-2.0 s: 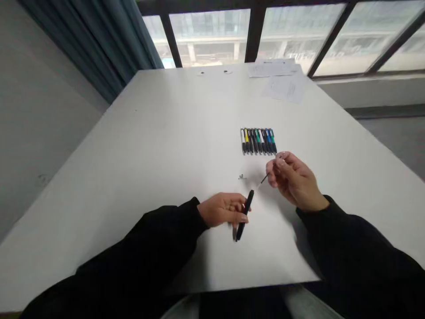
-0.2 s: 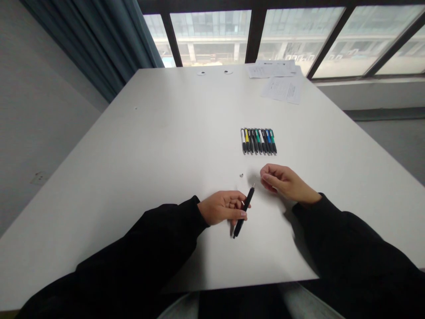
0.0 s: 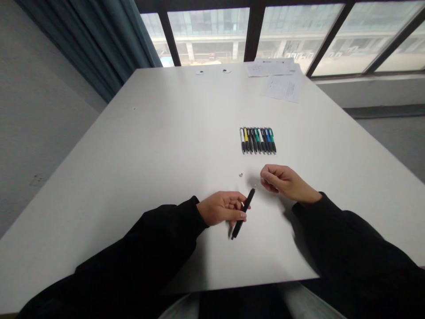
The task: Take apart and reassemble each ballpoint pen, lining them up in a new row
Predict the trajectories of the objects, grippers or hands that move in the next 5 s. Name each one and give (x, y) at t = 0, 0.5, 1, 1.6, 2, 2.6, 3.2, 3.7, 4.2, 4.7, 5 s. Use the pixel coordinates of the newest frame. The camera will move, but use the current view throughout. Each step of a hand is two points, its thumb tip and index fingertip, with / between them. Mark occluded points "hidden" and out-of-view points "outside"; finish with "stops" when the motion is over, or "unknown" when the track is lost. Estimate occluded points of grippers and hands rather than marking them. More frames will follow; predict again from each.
silver pen tip cone: (240, 175) (240, 175) (240, 175) (240, 175) (240, 175) (260, 178) (257, 184) hidden hidden hidden hidden
right hand: (263, 173)/(269, 183) (260, 177)/(269, 190) (261, 179)/(271, 191) (259, 182)/(258, 185) (257, 175)/(244, 172) (262, 182)/(258, 169) (258, 189)/(253, 180) (252, 188)/(257, 193) (254, 191)/(263, 196) (247, 187)/(267, 195) (249, 192)/(263, 195)

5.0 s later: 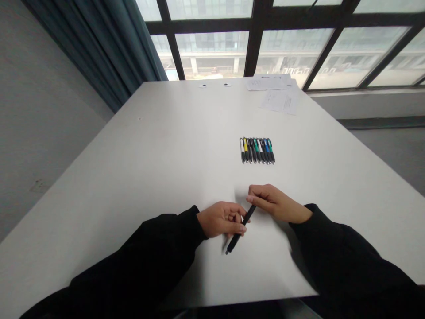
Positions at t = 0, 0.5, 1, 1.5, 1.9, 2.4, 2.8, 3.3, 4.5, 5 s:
black ballpoint pen: (241, 228) (232, 194) (247, 203) (239, 194) (236, 160) (238, 147) (238, 147) (239, 151) (237, 147) (237, 146)
left hand: (249, 232)/(248, 223) (234, 196)/(234, 193) (246, 214)/(245, 207) (243, 202)/(237, 196) (239, 168)/(230, 170) (238, 152)/(237, 151) (240, 152)/(236, 155) (221, 216)/(228, 192) (258, 166)/(261, 149) (262, 170)/(263, 148)
right hand: (248, 202)/(262, 205) (252, 191)/(252, 193) (255, 174)/(246, 180) (258, 170)/(244, 179) (234, 180)/(237, 187) (235, 177)/(238, 184) (234, 177)/(237, 185) (270, 221)/(258, 206) (259, 157)/(258, 148) (262, 152)/(265, 140)

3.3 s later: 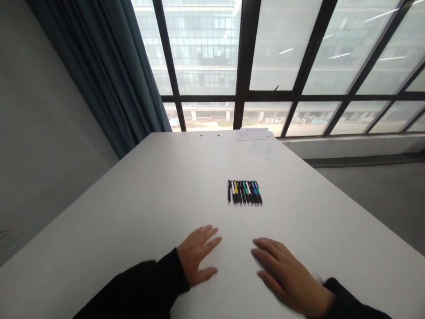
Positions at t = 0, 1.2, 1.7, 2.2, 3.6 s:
bunch of assorted ballpoint pens: (245, 192) (242, 191) (244, 192) (242, 190) (197, 198)
left hand: (214, 266)/(221, 237) (248, 207)/(250, 190) (252, 211)/(251, 189) (252, 205)/(252, 189) (199, 216)/(205, 196)
right hand: (263, 270)/(250, 251) (249, 197)/(247, 188) (251, 193)/(253, 181) (251, 196)/(250, 186) (199, 204)/(206, 188)

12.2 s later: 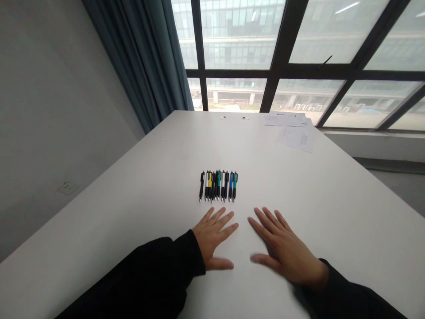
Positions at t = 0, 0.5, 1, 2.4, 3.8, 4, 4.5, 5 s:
green ballpoint pen: (235, 186) (235, 186) (235, 186) (247, 203) (230, 203) stops
left hand: (233, 272)/(238, 225) (240, 211)/(234, 212) (247, 245)/(228, 235) (235, 199)/(230, 206) (242, 199)/(236, 216) (245, 200)/(238, 220) stops

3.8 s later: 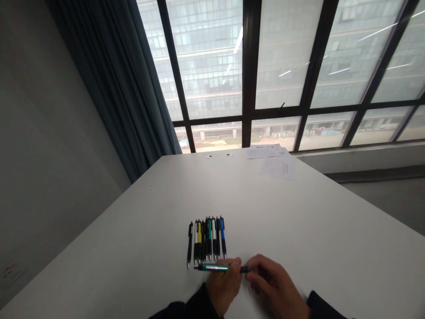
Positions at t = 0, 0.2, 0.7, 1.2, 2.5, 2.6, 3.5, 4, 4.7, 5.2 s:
green ballpoint pen: (222, 268) (223, 269) (224, 269) (223, 269) (218, 263) (219, 264) (217, 263) (216, 262) (217, 263) (218, 267)
small pen spring: hidden hidden hidden hidden hidden hidden (261, 269) (252, 277) stops
left hand: (237, 255)/(235, 280) (241, 256)/(238, 287) (239, 255)/(238, 287) (241, 255)/(240, 285) (237, 252)/(245, 269) (238, 252)/(245, 269) (236, 255)/(239, 267) (235, 254)/(239, 264) (236, 254)/(240, 263) (239, 258)/(243, 268)
right hand: (246, 274)/(249, 279) (249, 262)/(251, 282) (250, 273)/(247, 262) (249, 263)/(250, 275) (257, 278)/(248, 274) (255, 277)/(248, 265) (264, 271)/(267, 274) (259, 280)/(258, 283) (257, 280)/(256, 279) (258, 265)/(259, 268)

